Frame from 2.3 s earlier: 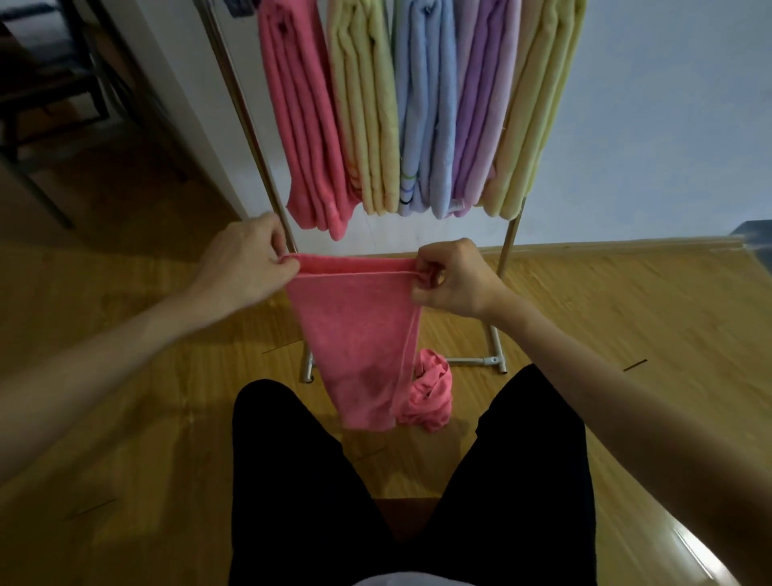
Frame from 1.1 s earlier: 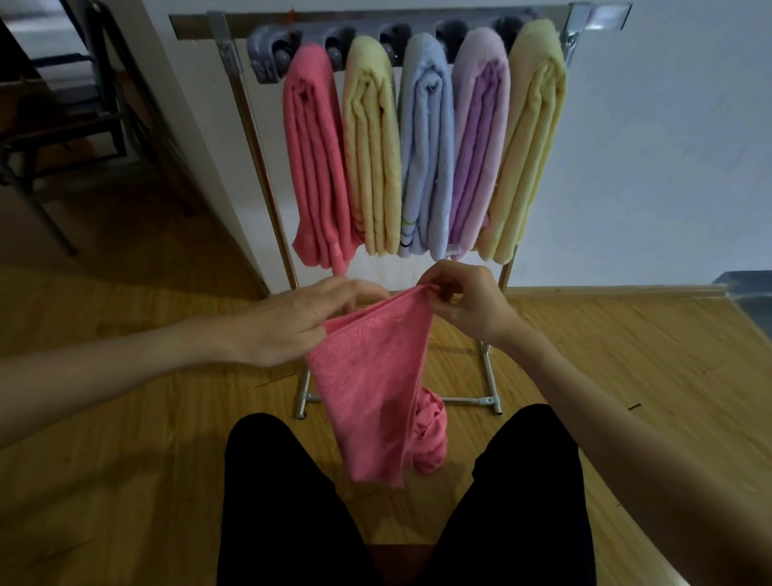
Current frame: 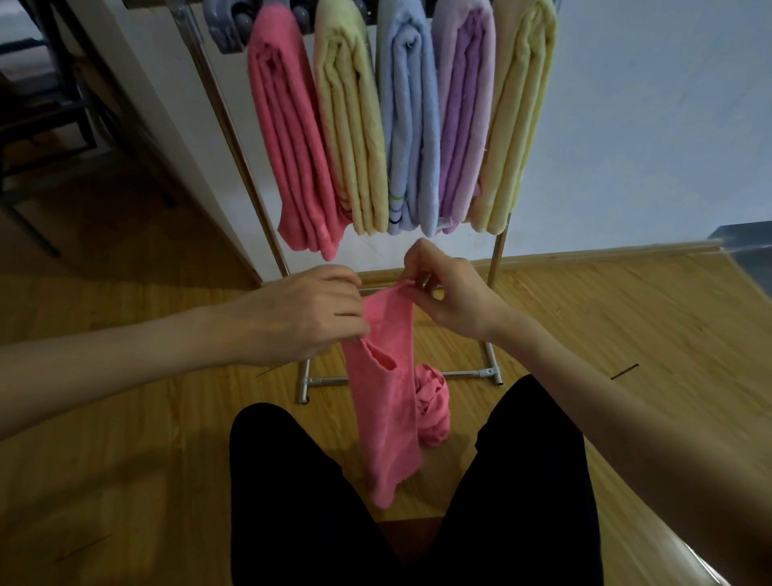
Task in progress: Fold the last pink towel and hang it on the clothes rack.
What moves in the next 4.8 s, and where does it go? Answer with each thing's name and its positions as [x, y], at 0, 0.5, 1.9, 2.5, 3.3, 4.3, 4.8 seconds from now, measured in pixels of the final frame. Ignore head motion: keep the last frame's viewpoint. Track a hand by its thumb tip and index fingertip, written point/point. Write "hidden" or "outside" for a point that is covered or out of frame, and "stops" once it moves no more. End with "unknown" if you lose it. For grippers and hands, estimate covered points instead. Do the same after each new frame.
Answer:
pink towel: [386, 393] [375, 375] [394, 340] [359, 353] [366, 324] [355, 321] [315, 293]
left hand: [360, 331]/[364, 333] [373, 303]/[364, 306] [369, 273]/[369, 255] [345, 376]/[340, 343] [361, 292]/[350, 307] [347, 310]/[320, 311] [259, 280]/[283, 289]
right hand: [408, 287]/[411, 278] [412, 304]/[389, 298] [408, 268]/[393, 246] [360, 264]/[363, 266] [468, 309]/[472, 316] [382, 305]/[366, 305] [366, 278]/[338, 274]

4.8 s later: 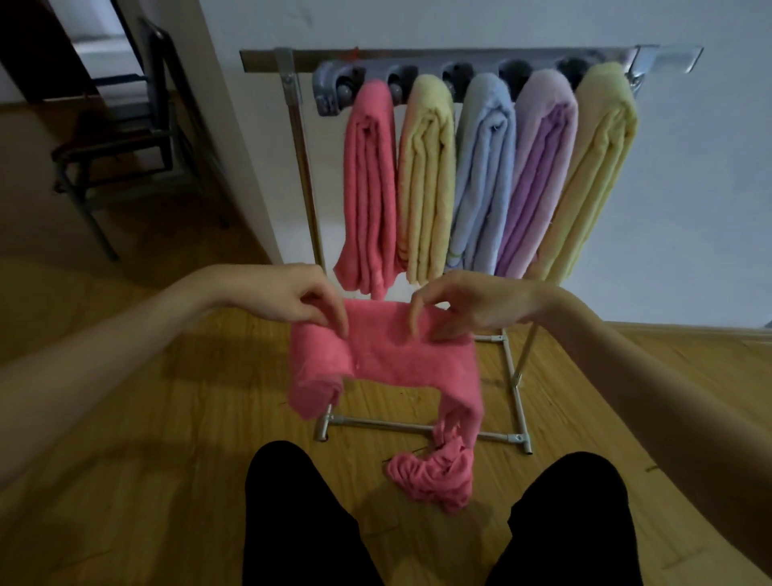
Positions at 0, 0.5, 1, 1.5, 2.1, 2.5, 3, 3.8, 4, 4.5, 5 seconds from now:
pink towel: [384, 344] [286, 216] [266, 130] [268, 126] [273, 145] [287, 164] [291, 173] [297, 182] [303, 199] [342, 201] [342, 201]
left hand: [333, 325]/[354, 336] [280, 205]/[289, 191] [261, 104]/[282, 71] [291, 92]/[301, 64] [299, 127]/[311, 102] [309, 144]/[308, 138] [328, 234]/[317, 218] [322, 264]/[318, 254] [325, 301]/[324, 284] [364, 405]/[363, 382] [402, 459]/[405, 447]
right hand: [434, 337]/[407, 329] [361, 214]/[324, 197] [313, 134]/[316, 104] [315, 142]/[332, 98] [320, 174]/[343, 121] [333, 190]/[333, 148] [334, 193]/[338, 149] [340, 234]/[336, 238] [341, 258]/[341, 258] [430, 409]/[435, 383] [459, 456]/[458, 434]

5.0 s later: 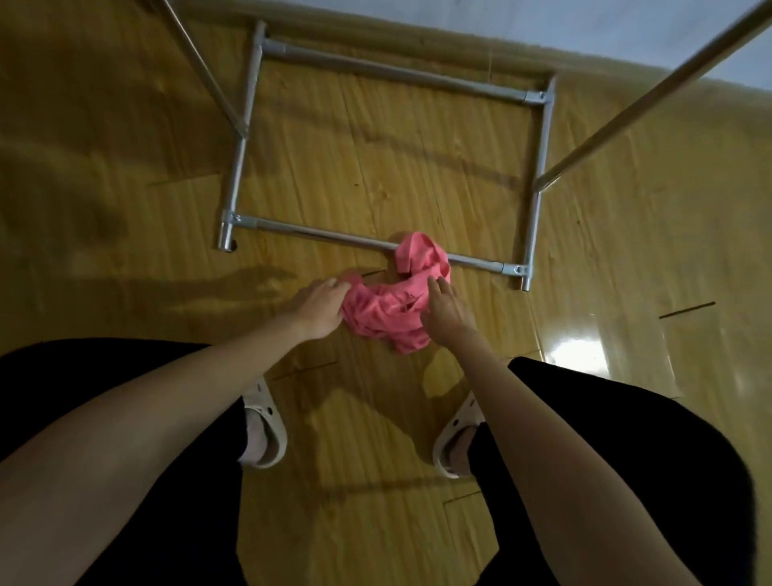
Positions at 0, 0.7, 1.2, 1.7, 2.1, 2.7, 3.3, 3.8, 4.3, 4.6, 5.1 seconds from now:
pink towel: [396, 300] [399, 291] [394, 294] [379, 361] [388, 529] hidden hidden hidden hidden hidden hidden
left hand: [338, 308]/[346, 287] [350, 297]/[361, 287] [346, 306]/[349, 298] [422, 361]/[406, 360] unknown
right hand: [428, 308]/[433, 273] [402, 325]/[387, 290] [389, 327]/[391, 317] [449, 303]/[462, 293] [607, 347]/[584, 286] unknown

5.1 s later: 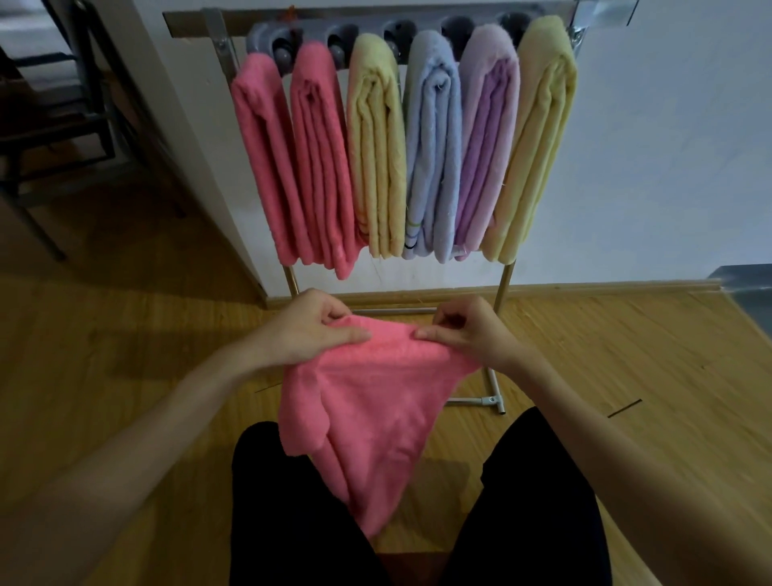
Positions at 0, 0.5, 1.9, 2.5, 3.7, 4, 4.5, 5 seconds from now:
pink towel: [368, 405] [338, 342] [357, 362] [385, 352] [405, 376] [397, 386] [388, 390] [388, 390]
left hand: [376, 335]/[349, 342] [318, 246]/[319, 268] [302, 263]/[299, 285] [311, 287]/[312, 287] [363, 339]/[373, 339] [364, 331]/[366, 340] [389, 319]/[378, 318] [400, 309]/[374, 311]
right hand: [413, 332]/[441, 339] [424, 317]/[414, 303] [401, 314]/[409, 323] [435, 276]/[433, 272] [435, 277]/[417, 271] [434, 286]/[413, 278] [411, 303]/[416, 291] [430, 315]/[412, 304]

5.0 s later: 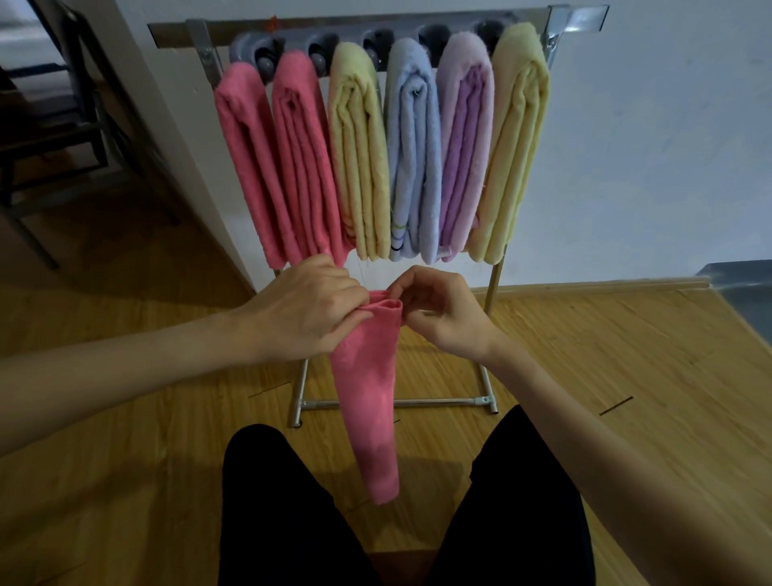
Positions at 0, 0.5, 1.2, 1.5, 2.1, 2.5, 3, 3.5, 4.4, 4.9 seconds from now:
pink towel: [368, 387] [373, 371] [418, 338] [392, 346] [373, 341] [389, 337] [364, 369] [365, 371] [366, 324] [316, 211]
left hand: [377, 307]/[354, 310] [369, 300]/[356, 288] [409, 266]/[409, 250] [383, 272]/[376, 252] [377, 379]/[371, 371] [358, 350]/[357, 357] [380, 326]/[384, 333] [392, 328]/[398, 340] [324, 307]/[359, 304] [242, 195]/[236, 182]
right hand: [408, 312]/[391, 303] [389, 285]/[389, 277] [433, 279]/[425, 252] [406, 253]/[406, 259] [378, 237]/[380, 249] [494, 262]/[491, 273] [441, 355]/[450, 324] [384, 362]/[375, 352] [423, 306]/[383, 316] [354, 200]/[324, 193]

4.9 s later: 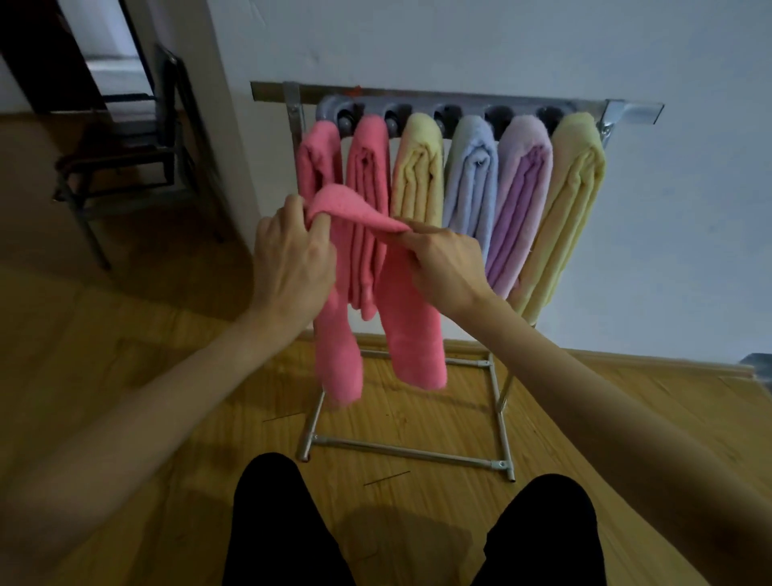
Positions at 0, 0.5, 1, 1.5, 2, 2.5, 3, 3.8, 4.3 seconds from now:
pink towel: [380, 260] [345, 206] [320, 191] [332, 172] [325, 164] [326, 186] [338, 182] [334, 189] [338, 183]
left hand: [317, 238]/[315, 226] [304, 230]/[311, 193] [246, 138]/[260, 113] [260, 127]/[284, 105] [279, 160]/[294, 143] [285, 221]/[284, 209] [339, 213]/[321, 212] [298, 222]/[288, 221] [294, 229]/[289, 226]
right hand: [415, 254]/[388, 243] [389, 262]/[379, 243] [340, 158]/[339, 152] [335, 145]/[338, 141] [348, 182]/[345, 157] [345, 218]/[338, 195] [349, 233]/[353, 214] [336, 260]/[332, 246] [352, 258]/[349, 241]

